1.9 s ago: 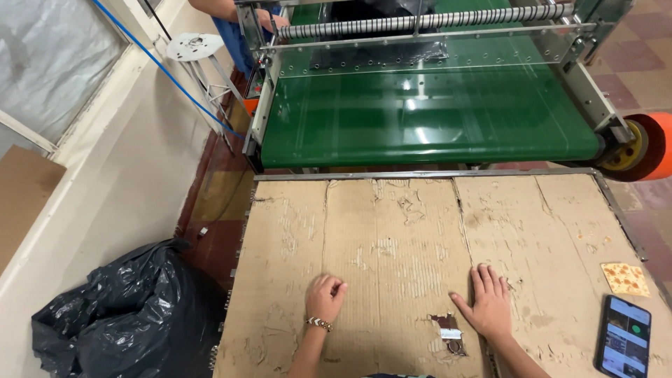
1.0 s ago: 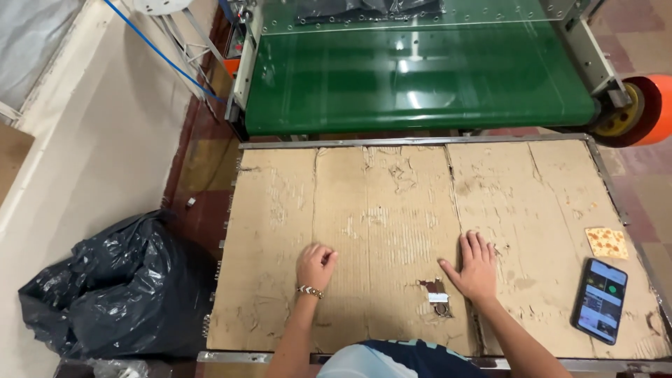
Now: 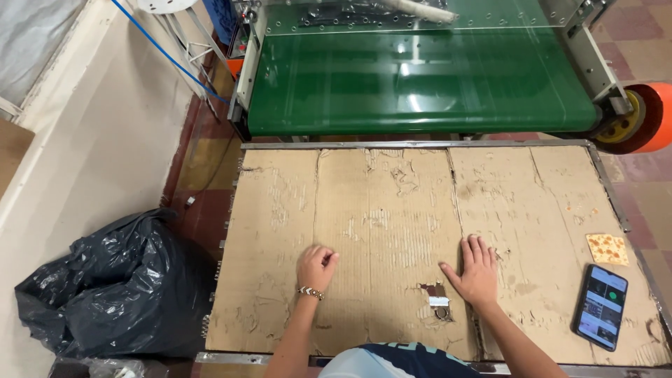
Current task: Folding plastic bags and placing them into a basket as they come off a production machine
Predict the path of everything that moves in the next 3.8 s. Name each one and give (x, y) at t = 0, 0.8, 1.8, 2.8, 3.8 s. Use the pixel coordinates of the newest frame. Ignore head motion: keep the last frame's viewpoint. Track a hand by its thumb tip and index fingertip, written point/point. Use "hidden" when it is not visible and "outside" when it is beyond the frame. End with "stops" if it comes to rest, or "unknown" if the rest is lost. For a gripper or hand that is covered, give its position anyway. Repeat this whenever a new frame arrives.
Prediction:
black plastic bag stack: (368, 13) (368, 13) (368, 13) (409, 90) (379, 218)
left hand: (338, 253)/(331, 256) (337, 254)/(331, 258) (361, 158)/(366, 166) (345, 170)/(338, 180) (342, 131)/(335, 112)
right hand: (439, 265)/(462, 239) (438, 265)/(462, 239) (444, 265)/(461, 244) (481, 213)/(469, 210) (563, 192)/(539, 192)

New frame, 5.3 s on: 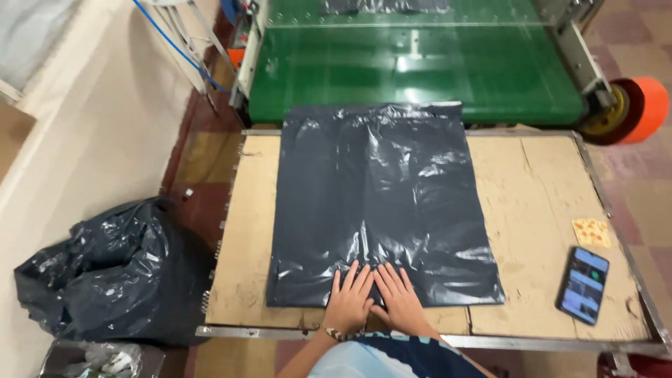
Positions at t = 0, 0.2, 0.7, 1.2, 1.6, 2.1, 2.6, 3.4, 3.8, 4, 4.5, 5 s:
left hand: (371, 300)/(373, 273) (355, 286)/(342, 255) (393, 299)/(389, 263) (374, 243)/(372, 216) (350, 199)/(341, 175) (361, 182)/(360, 161) (326, 164)/(318, 149) (309, 180)/(299, 186) (284, 191)/(285, 177) (279, 193)/(275, 175) (338, 189)/(331, 166) (288, 158)/(289, 154)
right hand: (367, 306)/(373, 272) (396, 291)/(405, 259) (374, 288)/(373, 257) (361, 244)/(366, 215) (385, 198)/(394, 178) (374, 171)/(374, 155) (439, 139)/(465, 134) (458, 176)/(460, 177) (462, 182)/(462, 179) (471, 185)/(467, 181) (401, 184)/(408, 159) (475, 161)/(475, 153)

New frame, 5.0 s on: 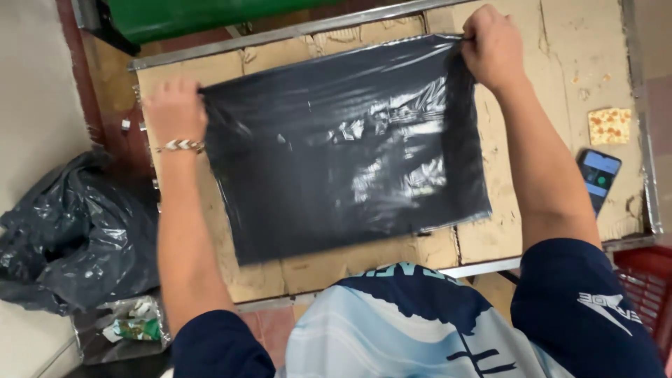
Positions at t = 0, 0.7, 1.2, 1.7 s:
black plastic bag stack: (346, 149) (346, 187) stops
left hand: (198, 97)/(197, 91) (270, 243)/(272, 238) (286, 212)/(255, 194) (290, 191)/(258, 163)
right hand: (469, 46)/(470, 34) (442, 222)/(440, 204) (401, 189)/(427, 156) (406, 155)/(428, 120)

